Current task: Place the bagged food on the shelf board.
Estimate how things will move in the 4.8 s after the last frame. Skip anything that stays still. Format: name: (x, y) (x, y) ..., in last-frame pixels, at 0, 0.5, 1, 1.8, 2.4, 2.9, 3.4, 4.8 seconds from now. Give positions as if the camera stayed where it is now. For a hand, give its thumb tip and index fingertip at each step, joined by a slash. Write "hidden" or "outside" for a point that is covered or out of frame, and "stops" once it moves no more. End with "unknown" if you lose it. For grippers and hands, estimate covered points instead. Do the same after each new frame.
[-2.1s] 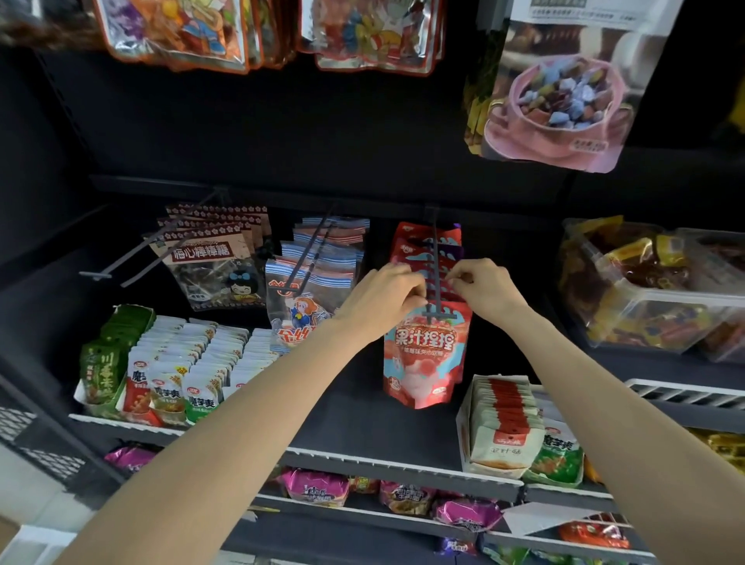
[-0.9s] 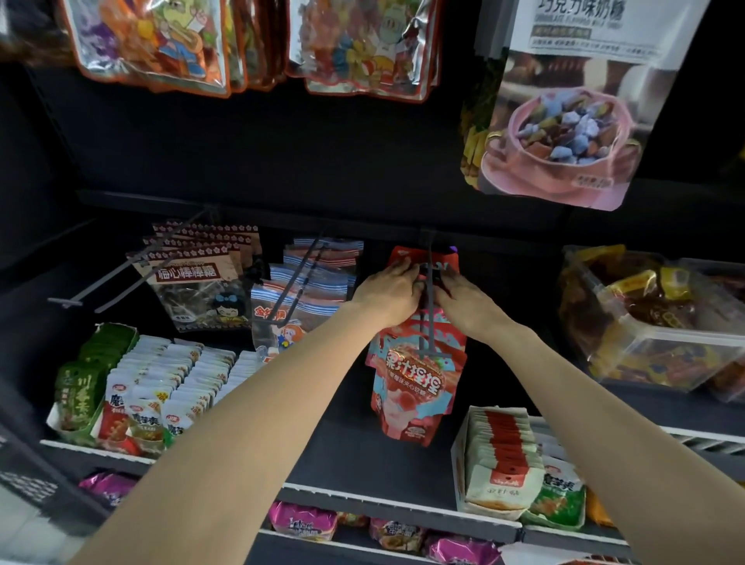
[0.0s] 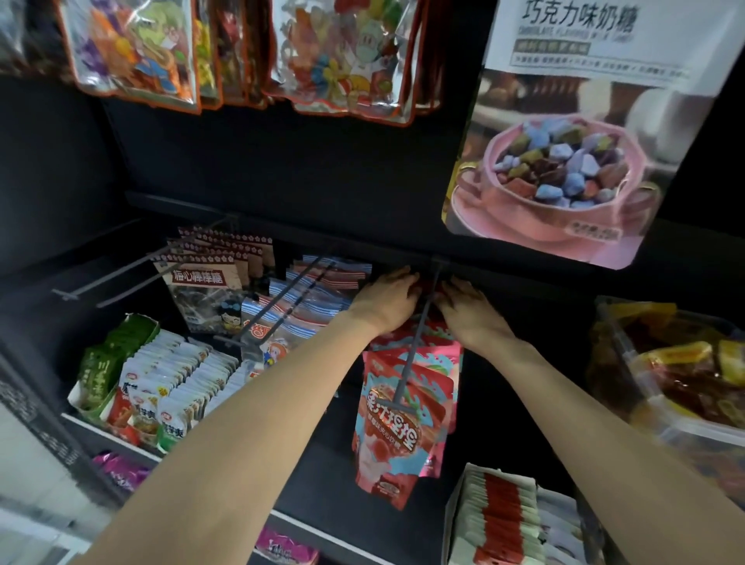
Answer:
red juice jelly pouches: (404, 414) (397, 410) (390, 417) (390, 428) (398, 412) stops
white and pink chocolate candy bags: (576, 117) (576, 117) (576, 117) (576, 117) (580, 103) (564, 119) (554, 126) (507, 156)
left hand: (417, 287)/(420, 271) (375, 347)/(395, 332) (377, 405)/(387, 358) (369, 360)/(389, 327) (562, 74)/outside (603, 76)/(544, 2) outside outside
right hand: (435, 291)/(433, 282) (421, 350)/(428, 317) (397, 401)/(429, 346) (435, 380)/(435, 336) (709, 64)/outside (646, 21)/outside outside outside

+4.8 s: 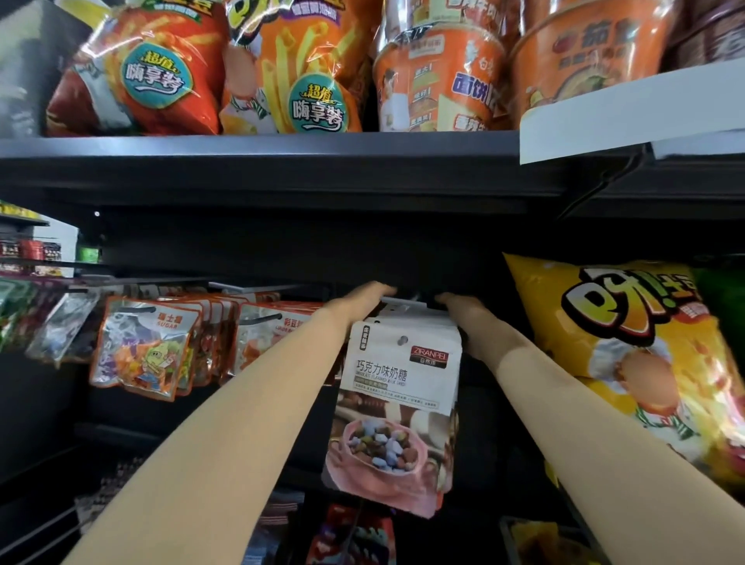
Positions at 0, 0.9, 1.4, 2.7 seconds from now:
white and pink chocolate candy bags: (393, 408) (402, 406) (401, 408) (424, 401)
red-edged jelly bean bags: (268, 334) (268, 334) (268, 334) (284, 355)
left hand: (393, 291)/(394, 301) (389, 313)/(399, 321) (386, 320)/(394, 303) (281, 337)/(267, 297)
right hand: (433, 297)/(428, 311) (416, 320)/(415, 343) (420, 320)/(409, 337) (280, 326)/(324, 292)

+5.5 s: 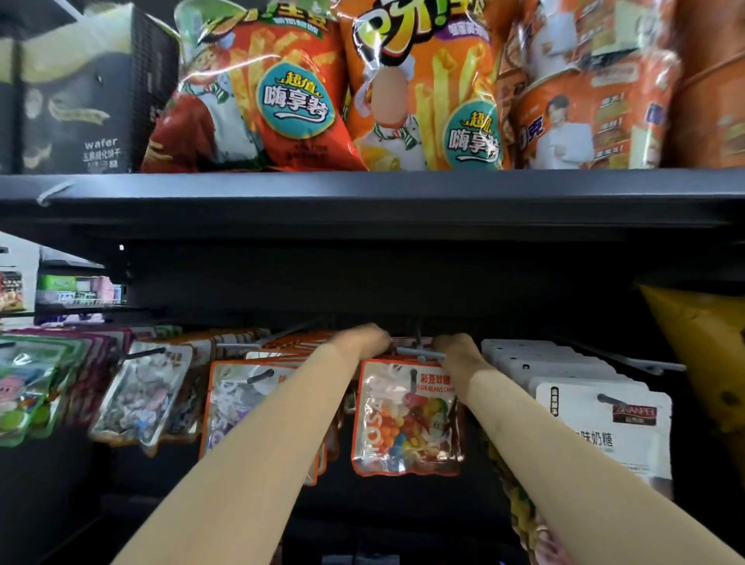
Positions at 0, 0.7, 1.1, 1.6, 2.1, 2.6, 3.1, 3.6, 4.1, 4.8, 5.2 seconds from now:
red-edged jelly bean bags: hidden (408, 411) (417, 407) (408, 390) (411, 389) (411, 388) (405, 394) (424, 392) stops
orange-edged Swiss candy bags: (250, 402) (250, 402) (250, 402) (250, 402) (250, 402) (250, 402) (250, 402) (281, 411) (287, 405) stops

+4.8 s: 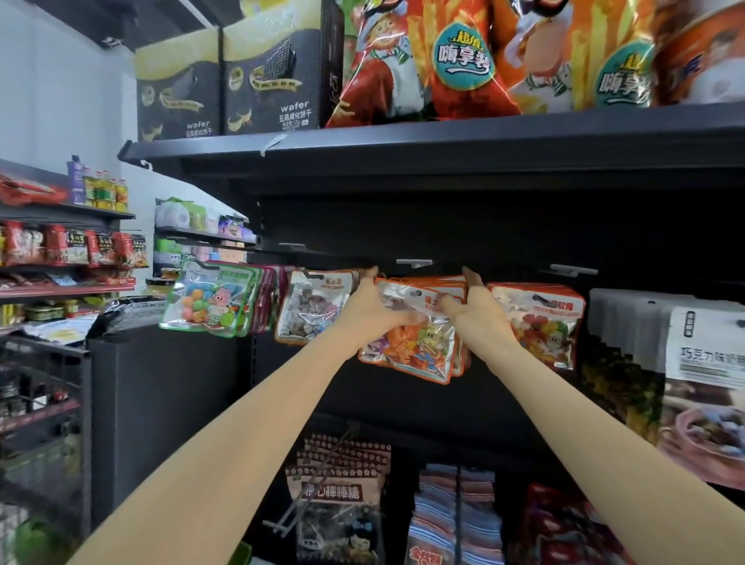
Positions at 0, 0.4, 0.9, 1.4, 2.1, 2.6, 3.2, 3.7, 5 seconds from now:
orange-edged Swiss candy bags: (413, 330) (414, 331) (418, 334) (418, 334) (414, 333) (407, 323) (431, 328) stops
brown-edged stone candy bags: (314, 306) (314, 306) (314, 306) (314, 306) (314, 306) (314, 306) (322, 307) (333, 308) (337, 316)
left hand: (426, 319)/(388, 275) (417, 309)/(406, 265) (434, 328)/(417, 292) (434, 328)/(418, 293) (420, 308)/(417, 273) (359, 306)/(357, 294) (328, 332)/(309, 283) (339, 332)/(301, 277) (317, 266)/(331, 269)
right hand: (439, 294)/(458, 269) (450, 278)/(449, 270) (432, 265)/(439, 263) (433, 267)/(441, 285) (427, 285)/(423, 288) (402, 322)/(402, 320) (325, 310)/(333, 251) (336, 311)/(344, 265) (329, 276)/(350, 271)

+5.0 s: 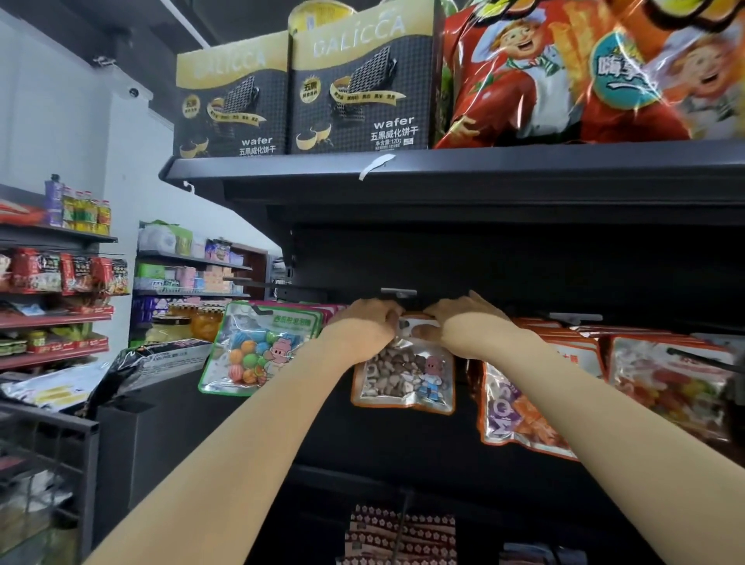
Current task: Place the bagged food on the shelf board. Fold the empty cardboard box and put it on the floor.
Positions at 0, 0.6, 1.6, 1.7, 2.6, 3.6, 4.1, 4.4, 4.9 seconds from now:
green-edged candy ball bags: (258, 350) (258, 350) (266, 351) (270, 351) (272, 351) (284, 351) (242, 348) (261, 363) hidden
left hand: (392, 309)/(404, 312) (357, 354)/(358, 335) (270, 380)/(252, 319) (273, 382)/(253, 316) (271, 294)/(282, 305) (264, 285)/(274, 291) (208, 344)/(213, 325) (101, 511)/(114, 489) outside
right hand: (408, 322)/(423, 314) (400, 363)/(392, 359) (267, 345)/(301, 294) (271, 345)/(304, 295) (283, 304)/(299, 301) (303, 290)/(310, 309) (252, 359)/(258, 328) (147, 526)/(140, 502) outside

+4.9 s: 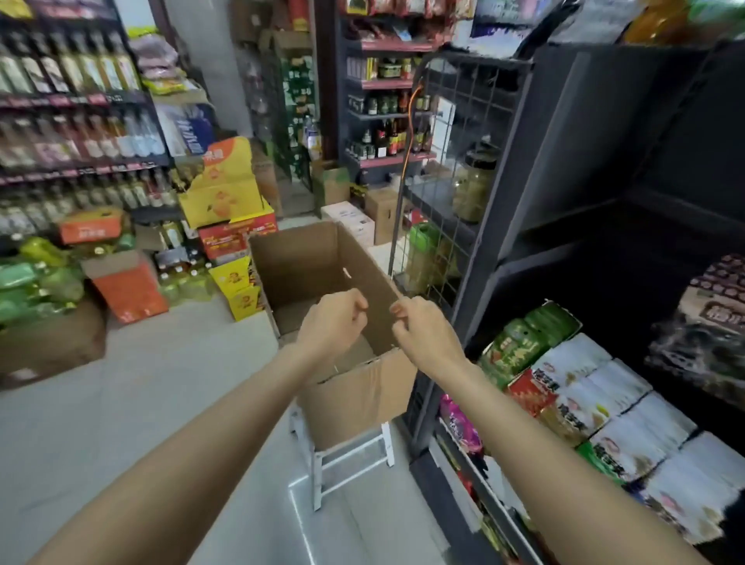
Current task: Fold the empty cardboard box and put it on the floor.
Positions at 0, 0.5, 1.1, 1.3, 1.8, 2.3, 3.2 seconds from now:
empty brown cardboard box: (332, 326) (300, 314) (149, 261) (143, 245) (165, 192) (185, 176) (213, 204)
left hand: (361, 312)/(366, 307) (282, 352)/(282, 350) (132, 265)/(129, 234) (131, 243)/(87, 215) (149, 190)/(139, 202) (176, 182)/(179, 181) (195, 218)/(200, 217)
right hand: (403, 318)/(390, 303) (322, 346)/(332, 346) (158, 265)/(164, 263) (143, 242)/(151, 241) (157, 191)/(161, 193) (180, 179)/(183, 177) (202, 212)/(203, 213)

